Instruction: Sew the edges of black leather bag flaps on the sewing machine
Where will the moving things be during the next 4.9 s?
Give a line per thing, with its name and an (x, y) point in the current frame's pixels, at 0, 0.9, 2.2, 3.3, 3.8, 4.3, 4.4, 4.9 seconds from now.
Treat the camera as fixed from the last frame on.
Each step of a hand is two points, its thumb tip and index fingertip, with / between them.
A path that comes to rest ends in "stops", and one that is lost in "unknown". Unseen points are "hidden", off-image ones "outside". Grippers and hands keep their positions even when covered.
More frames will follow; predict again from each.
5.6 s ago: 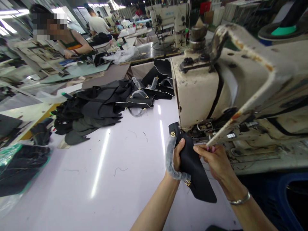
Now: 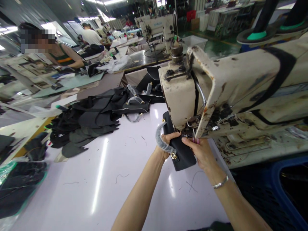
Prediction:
black leather bag flap with plastic-wrapped handle: (177, 143) (183, 144) (177, 138) (174, 131) (172, 128) (170, 126) (170, 126) (162, 130)
small pink thread snips: hidden hidden (203, 142) (200, 145) (196, 146) (195, 142) stops
left hand: (182, 133)/(181, 129) (185, 135)/(178, 131) (184, 130)/(179, 123) (176, 122)/(176, 120) (176, 120)/(176, 119) unknown
right hand: (181, 139)/(183, 141) (197, 137)/(202, 141) (191, 143)/(208, 149) (187, 143)/(192, 154) (183, 141)/(187, 150) (182, 137)/(190, 149) (182, 136)/(189, 148) (181, 136)/(186, 146)

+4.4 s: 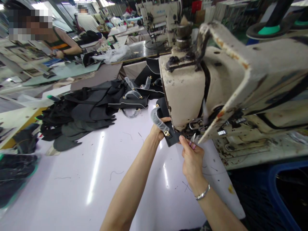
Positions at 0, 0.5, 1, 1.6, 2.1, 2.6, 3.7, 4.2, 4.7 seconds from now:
black leather bag flap with plastic-wrapped handle: (168, 124) (159, 129) (163, 148) (160, 153) (158, 152) (156, 145) (158, 147) (161, 146) (157, 140)
small pink thread snips: (193, 142) (193, 143) (198, 144) (197, 145) (198, 145) hidden (198, 149) (197, 146) (196, 140)
left hand: (172, 117)/(174, 116) (164, 123)/(162, 122) (166, 144)/(163, 145) (178, 153)/(175, 136) (184, 146)/(182, 137) (171, 134)/(164, 132) (170, 125)/(165, 121) unknown
right hand: (181, 136)/(187, 149) (180, 136)/(184, 147) (184, 141)/(186, 146) (185, 145)/(193, 153) (186, 143)/(197, 153) (183, 137)/(190, 143) (185, 145)/(184, 151) (184, 141)/(184, 149) (183, 135)/(184, 145)

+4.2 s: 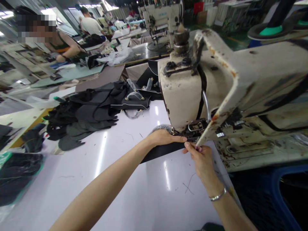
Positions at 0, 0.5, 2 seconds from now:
black leather bag flap with plastic-wrapped handle: (161, 147) (157, 141) (186, 177)
small pink thread snips: (198, 148) (197, 141) (198, 144)

